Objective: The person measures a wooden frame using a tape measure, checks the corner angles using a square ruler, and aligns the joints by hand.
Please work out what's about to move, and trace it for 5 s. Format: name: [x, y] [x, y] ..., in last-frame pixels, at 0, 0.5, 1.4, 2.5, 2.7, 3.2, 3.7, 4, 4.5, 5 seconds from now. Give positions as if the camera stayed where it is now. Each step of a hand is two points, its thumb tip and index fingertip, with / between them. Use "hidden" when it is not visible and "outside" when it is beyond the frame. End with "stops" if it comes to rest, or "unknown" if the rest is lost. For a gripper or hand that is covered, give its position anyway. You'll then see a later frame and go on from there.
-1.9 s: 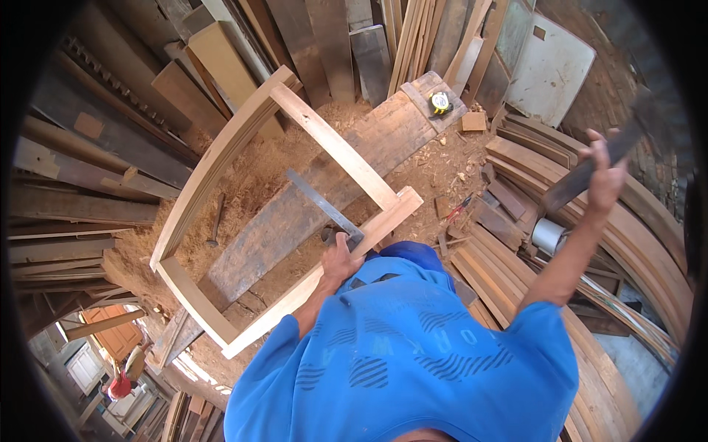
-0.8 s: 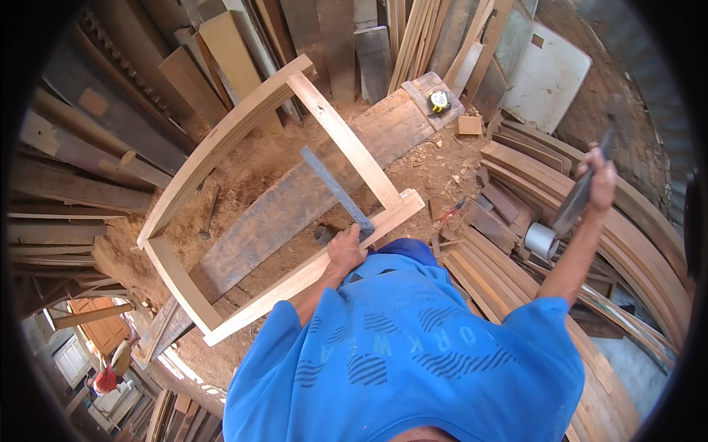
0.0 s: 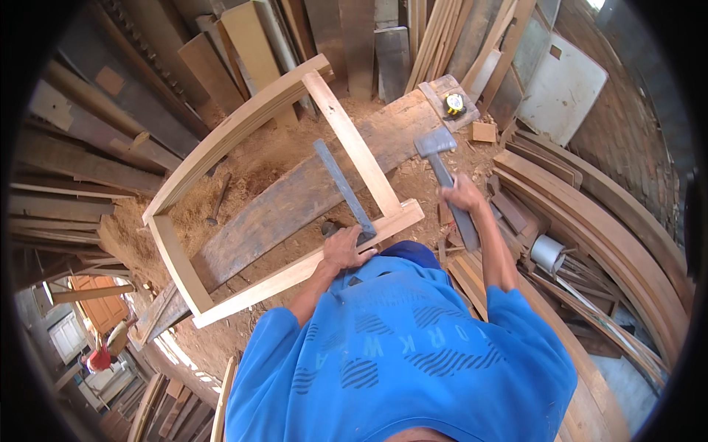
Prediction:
rectangular wooden frame: [282, 190] [269, 197] [270, 197] [268, 199] [268, 198] [263, 209] [247, 223] [236, 226] [222, 236] [229, 230]
dark mallet: [447, 182] [414, 155] [406, 148] stops
metal try square: [348, 193] [339, 195] [362, 178] [361, 178] [362, 178] [230, 262] [237, 265] [239, 240] [227, 254] [216, 247]
left hand: [370, 249]/[359, 231] [361, 228]/[356, 226] [373, 223]/[369, 217] [374, 224]/[372, 217] [375, 223]/[373, 217] [275, 254]/[267, 256] [248, 272]/[247, 274] [248, 268]/[247, 266] [242, 276]/[241, 268] [231, 302]/[234, 315]
right hand: [440, 194]/[445, 193] [422, 176]/[429, 170] [422, 190]/[419, 188] [420, 191]/[417, 191] [421, 190]/[418, 190] [421, 192]/[420, 190] [424, 179]/[428, 180] [364, 184]/[368, 173] [247, 279]/[247, 276] [236, 278]/[240, 273]

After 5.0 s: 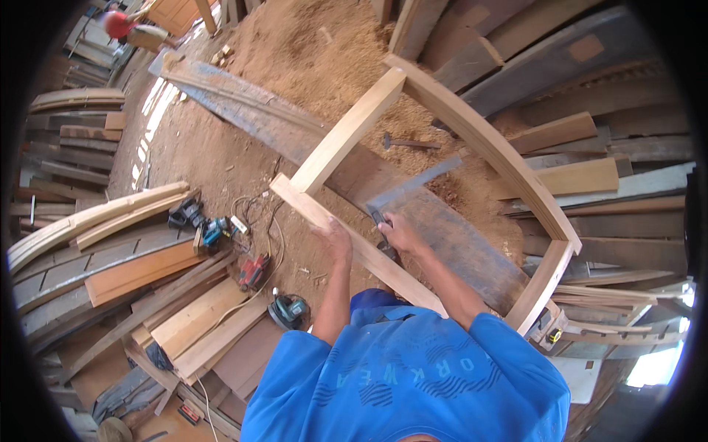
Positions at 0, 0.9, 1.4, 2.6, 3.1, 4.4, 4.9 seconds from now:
rectangular wooden frame: [429, 199] [418, 191] [421, 192] [454, 213] [450, 204] [441, 201] [436, 202]
metal try square: [406, 188] [347, 161] [353, 159] [550, 377] [558, 218] [548, 157] [531, 161]
left hand: [331, 220]/[306, 223] [338, 218]/[315, 219] [340, 215]/[313, 217] [338, 202]/[311, 206] [340, 207]/[304, 211] [332, 217]/[301, 210] [329, 215]/[298, 211]
right hand: [380, 227]/[384, 227] [336, 204]/[338, 200] [341, 204]/[342, 201] [547, 353]/[545, 351] [547, 233]/[547, 238] [518, 188]/[540, 171] [514, 188]/[528, 173]

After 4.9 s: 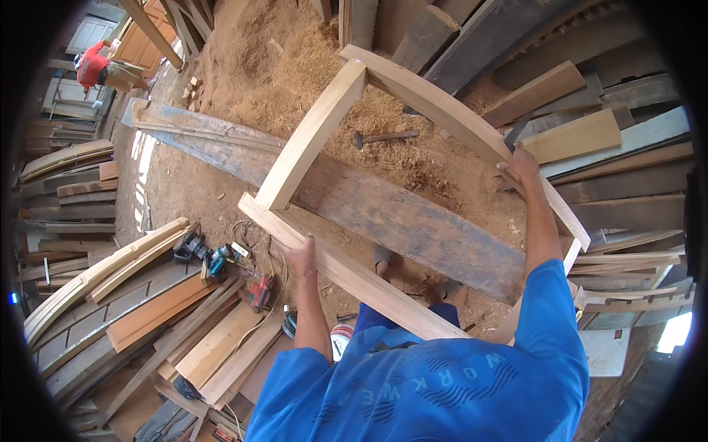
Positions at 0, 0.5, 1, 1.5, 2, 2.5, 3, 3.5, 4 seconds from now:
rectangular wooden frame: [415, 199] [420, 193] [419, 139] [457, 20] [646, 76] hidden hidden [567, 253] [478, 229]
metal try square: [517, 130] [527, 130] hidden hidden hidden hidden [607, 381] [468, 314] [425, 324]
left hand: [307, 234]/[278, 235] [367, 276]/[377, 275] [333, 231]/[356, 225] [107, 132]/[138, 91] [194, 120]/[231, 94] [366, 202]/[415, 173] unknown
right hand: [502, 165]/[516, 145] [515, 170]/[532, 148] unknown

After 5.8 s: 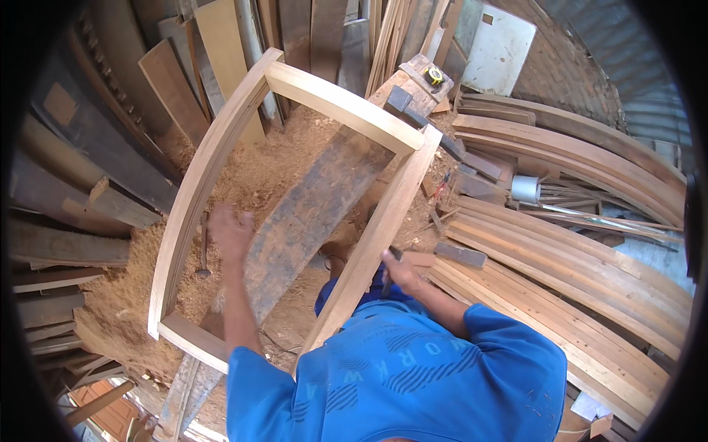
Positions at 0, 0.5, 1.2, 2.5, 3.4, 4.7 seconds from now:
dark mallet: [427, 126] [427, 126] [427, 126] [427, 126] [415, 125] [449, 141]
metal try square: [389, 271] [403, 185] [342, 158] [363, 136] [336, 159] [319, 170]
left hand: [249, 216]/[228, 201] [404, 210]/[392, 176] [374, 185]/[368, 187] [398, 174]/[394, 176] [376, 169]/[370, 172] [370, 195]/[360, 192]
right hand: [382, 253]/[380, 263] [395, 201]/[392, 183] [424, 145]/[417, 134] [428, 144]/[420, 133] [424, 138]/[424, 132] [453, 163]/[453, 162]

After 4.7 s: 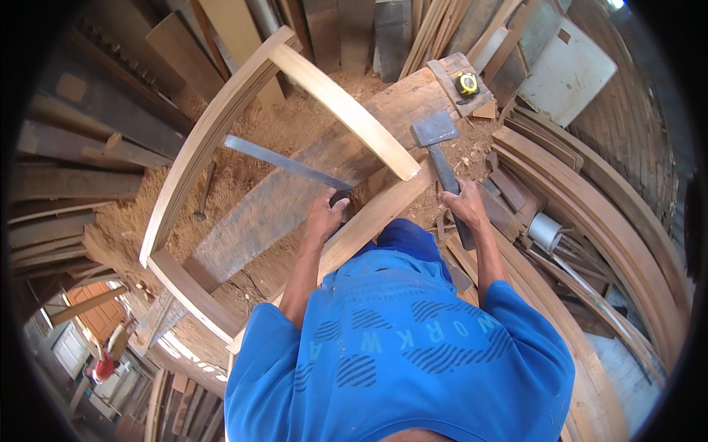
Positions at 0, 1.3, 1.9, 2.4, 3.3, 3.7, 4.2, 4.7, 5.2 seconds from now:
dark mallet: [445, 171] [448, 128] [437, 133] [437, 124] stops
metal try square: [293, 167] [355, 153] [345, 155] [342, 165] [306, 160] stops
left hand: [346, 200]/[339, 192] [381, 197]/[378, 194] [380, 196]/[372, 194] [376, 203]/[365, 202] [389, 197]/[376, 180] [409, 205]/[405, 192] [401, 211]/[409, 179] [396, 205]/[403, 176] [396, 200]/[385, 177]
right hand: [444, 195]/[448, 193] [453, 146]/[459, 144] [443, 138]/[451, 132] [434, 161]/[435, 156] [435, 161]/[435, 159] [432, 162]/[434, 160] [434, 244]/[435, 249] [409, 282]/[410, 285] [436, 258]/[434, 258]

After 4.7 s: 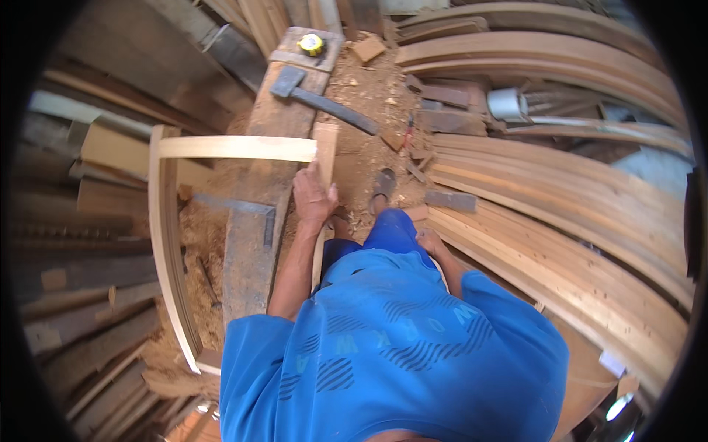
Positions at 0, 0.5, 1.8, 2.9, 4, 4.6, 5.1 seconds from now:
rectangular wooden frame: [238, 245] [246, 250] [231, 253] [230, 252] [230, 259] [235, 248] [237, 242]
left hand: [329, 186]/[311, 160] [328, 182]/[303, 172] [342, 179]/[320, 174] [332, 173]/[311, 166] [338, 161]/[318, 151] [338, 166]/[331, 162] [331, 180]/[317, 175]
right hand: [410, 238]/[414, 239] [412, 200]/[412, 201] [325, 118]/[326, 118] [326, 117]/[327, 120] [331, 121]/[333, 124] [333, 122]/[334, 125] [328, 126]/[329, 126]

